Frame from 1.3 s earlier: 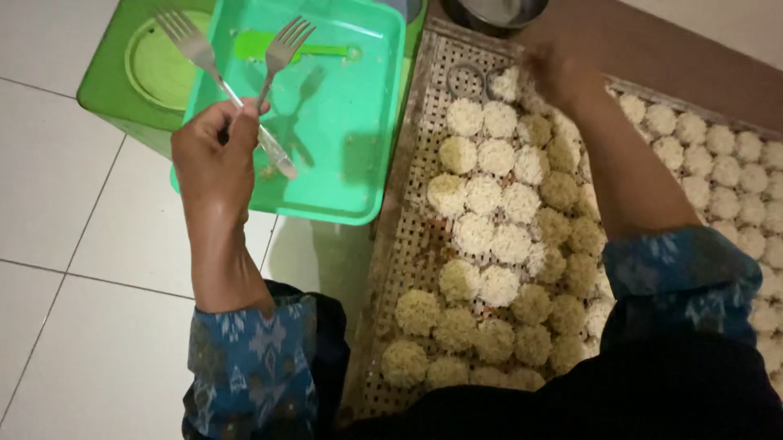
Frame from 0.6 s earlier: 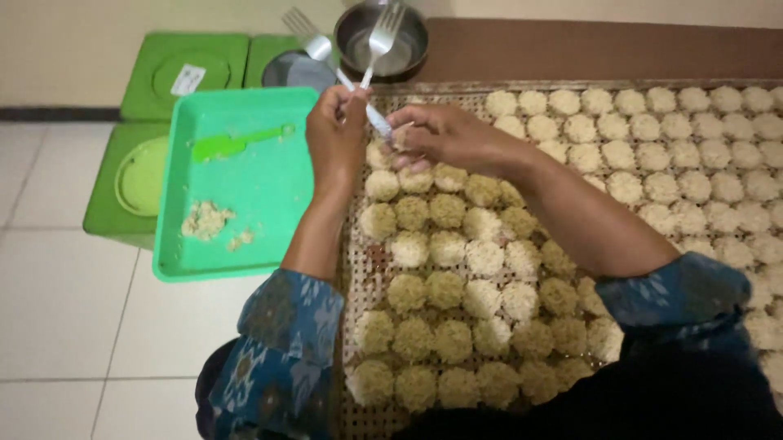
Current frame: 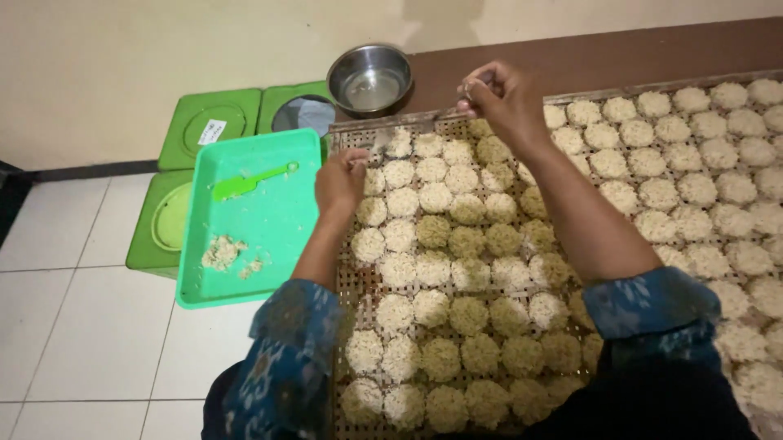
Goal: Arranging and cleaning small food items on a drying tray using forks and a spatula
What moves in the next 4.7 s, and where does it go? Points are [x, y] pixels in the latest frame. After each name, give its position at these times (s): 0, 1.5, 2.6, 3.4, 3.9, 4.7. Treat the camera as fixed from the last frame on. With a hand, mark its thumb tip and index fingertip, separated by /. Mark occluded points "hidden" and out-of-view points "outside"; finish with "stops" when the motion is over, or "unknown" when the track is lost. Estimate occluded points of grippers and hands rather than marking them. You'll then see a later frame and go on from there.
metal fork: [448, 112] [432, 137] [425, 136] [436, 136] [441, 132] [426, 127]
metal fork: [365, 156] [383, 164] [387, 159] [390, 159] [384, 156] [376, 156]
left hand: [367, 168]/[371, 157] [375, 173]/[381, 169] [380, 168]/[387, 163] [384, 166]/[392, 161] [380, 165]/[386, 161] [370, 165]/[377, 163]
right hand: [473, 83]/[471, 79] [455, 136]/[449, 131] [444, 136]/[436, 133] [453, 134]/[446, 131] [456, 123]/[451, 127] [441, 120]/[436, 119]

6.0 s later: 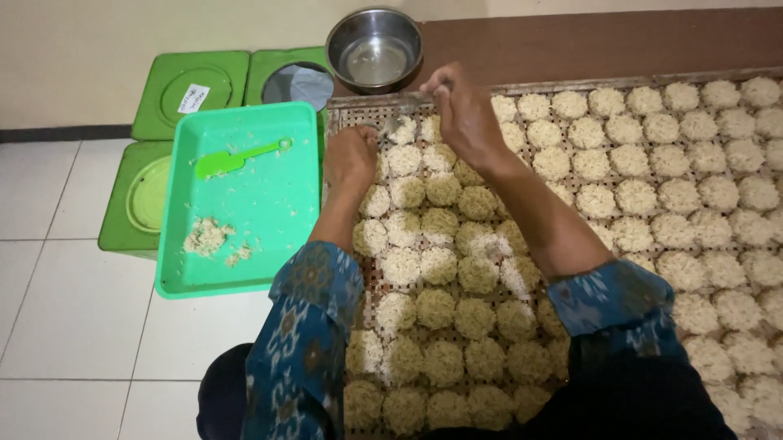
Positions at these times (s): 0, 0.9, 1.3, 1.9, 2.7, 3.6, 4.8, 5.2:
left hand: [370, 143]/[376, 140] [359, 145]/[364, 143] [358, 145]/[363, 145] [362, 143]/[370, 147] [363, 142]/[372, 137] [366, 142]/[373, 141] [352, 148]/[356, 147] [351, 147]/[356, 146]

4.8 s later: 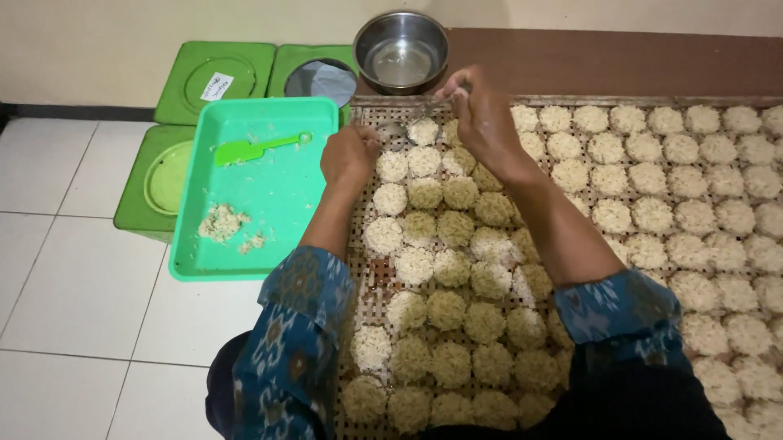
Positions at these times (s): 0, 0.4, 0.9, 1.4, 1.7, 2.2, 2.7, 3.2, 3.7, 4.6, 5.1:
metal fork: [444, 99] [447, 101] [451, 89] [452, 99] [458, 91] [444, 101] [454, 102] [452, 100] [463, 95] [445, 114] [452, 105]
left hand: [372, 149]/[376, 148] [371, 147]/[376, 147] [371, 145]/[381, 148] [380, 147]/[387, 146] [375, 148]/[384, 152] [383, 145]/[390, 143] [383, 144]/[389, 141] [385, 144]/[394, 143] [369, 138]/[375, 134] [374, 151]/[382, 148] [378, 153]/[386, 153]
right hand: [456, 86]/[450, 90] [461, 79]/[460, 83] [474, 71]/[466, 77] [468, 81]/[462, 83] [481, 71]/[473, 75] [459, 82]/[457, 87] [472, 83]/[469, 86] [471, 81]/[466, 87] [484, 78]/[475, 83] [460, 98]/[458, 102] [469, 101]/[458, 97]

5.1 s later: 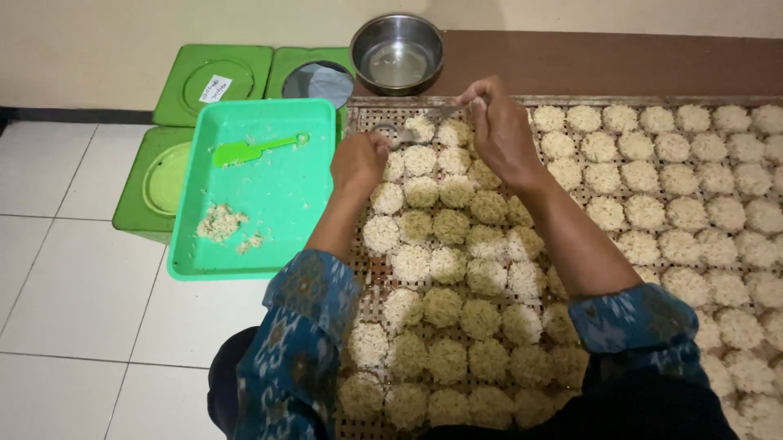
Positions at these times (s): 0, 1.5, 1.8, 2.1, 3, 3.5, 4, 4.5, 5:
metal fork: [458, 106] [447, 114] [441, 114] [439, 109] [457, 110] [451, 110] [444, 120] [458, 114] [464, 102]
metal fork: [390, 144] [379, 135] [384, 142] [373, 130] [384, 143] [397, 147] [398, 144] [391, 144] [388, 147]
left hand: [383, 153]/[390, 153] [373, 145]/[378, 143] [374, 148]/[381, 150] [365, 140]/[373, 138] [372, 149]/[382, 151] [389, 154]/[396, 153] [387, 153]/[399, 158] [380, 153]/[388, 150] [379, 157]/[386, 151]
right hand: [475, 103]/[464, 98] [457, 97]/[455, 106] [456, 97]/[451, 104] [450, 92]/[444, 101] [476, 90]/[469, 95] [464, 91]/[458, 98] [458, 103]/[456, 111] [472, 95]/[467, 106] [480, 91]/[473, 97]

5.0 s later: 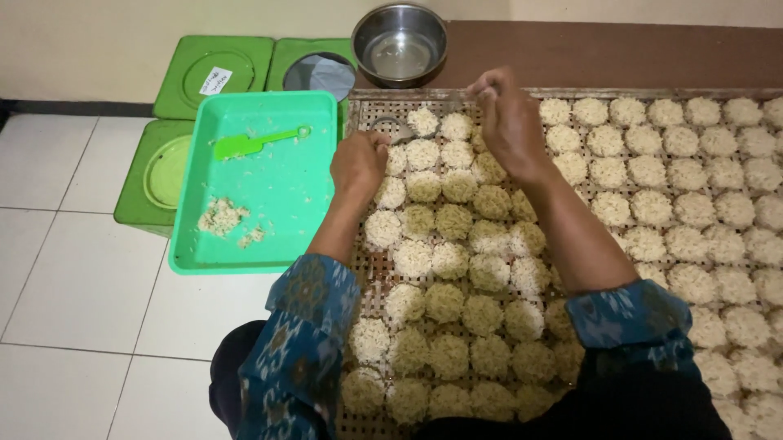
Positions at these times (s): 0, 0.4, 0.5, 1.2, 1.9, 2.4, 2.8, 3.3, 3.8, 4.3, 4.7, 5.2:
metal fork: [467, 97] [454, 108] [449, 109] [455, 102] [450, 112] [459, 105] [453, 103] [451, 97] [453, 96] [446, 97] [444, 97] [460, 85]
metal fork: [389, 142] [395, 136] [396, 137] [389, 137] [389, 136] [388, 129] [389, 134] [387, 132] stops
left hand: [380, 152]/[387, 146] [391, 142]/[397, 141] [386, 145]/[395, 146] [380, 147]/[386, 144] [380, 145]/[385, 142] [378, 141]/[382, 156] [384, 143]/[390, 148] [379, 142]/[386, 147] [374, 139]/[378, 134] stops
right hand: [484, 85]/[477, 91] [468, 96]/[462, 100] [461, 99]/[455, 103] [475, 88]/[468, 96] [467, 103]/[462, 105] [473, 93]/[471, 99] [471, 81]/[468, 91] [468, 79]/[465, 86] [468, 79]/[465, 80] [462, 75]/[457, 79] [460, 75]/[454, 84] [479, 62]/[473, 71]

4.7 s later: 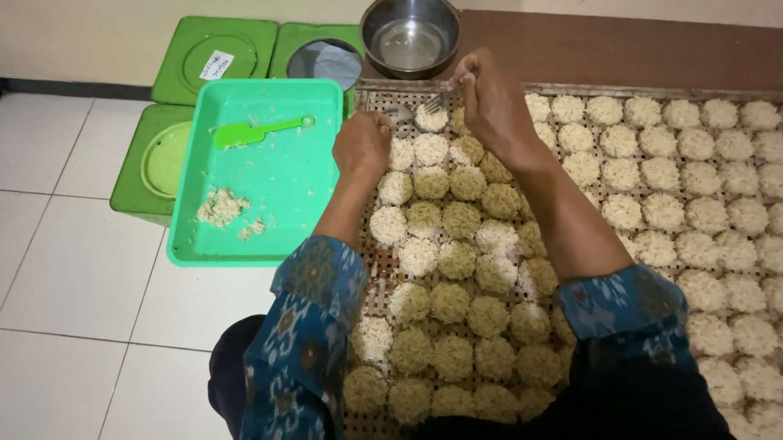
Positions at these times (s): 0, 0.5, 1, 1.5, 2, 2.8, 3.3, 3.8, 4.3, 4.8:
metal fork: [451, 89] [468, 78] [470, 99] [469, 101] [457, 93] [432, 95] [278, 166] [233, 190] [242, 165] [233, 180]
metal fork: [390, 121] [387, 121] [409, 130] [409, 131] [285, 153] [211, 176] [134, 251] [148, 254] [127, 254] [167, 238]
clump of sticky rice: [220, 207] [220, 207] [220, 207] [220, 207] [220, 207] [220, 207] [220, 207] [220, 207] [235, 178] [228, 193]
left hand: [381, 134]/[386, 136] [380, 129]/[385, 125] [406, 133]/[409, 138] [397, 139]/[409, 141] [276, 170]/[279, 159] [200, 199]/[204, 185] [126, 266]/[139, 259] [133, 259]/[144, 264] [122, 268]/[132, 263] [163, 250]/[173, 247]
right hand: [468, 67]/[461, 76] [488, 53]/[482, 63] [484, 76]/[480, 78] [483, 80]/[477, 90] [473, 73]/[471, 81] [444, 76]/[445, 86] [290, 150]/[289, 152] [247, 170]/[243, 170] [265, 144]/[258, 141] [259, 157]/[252, 154]

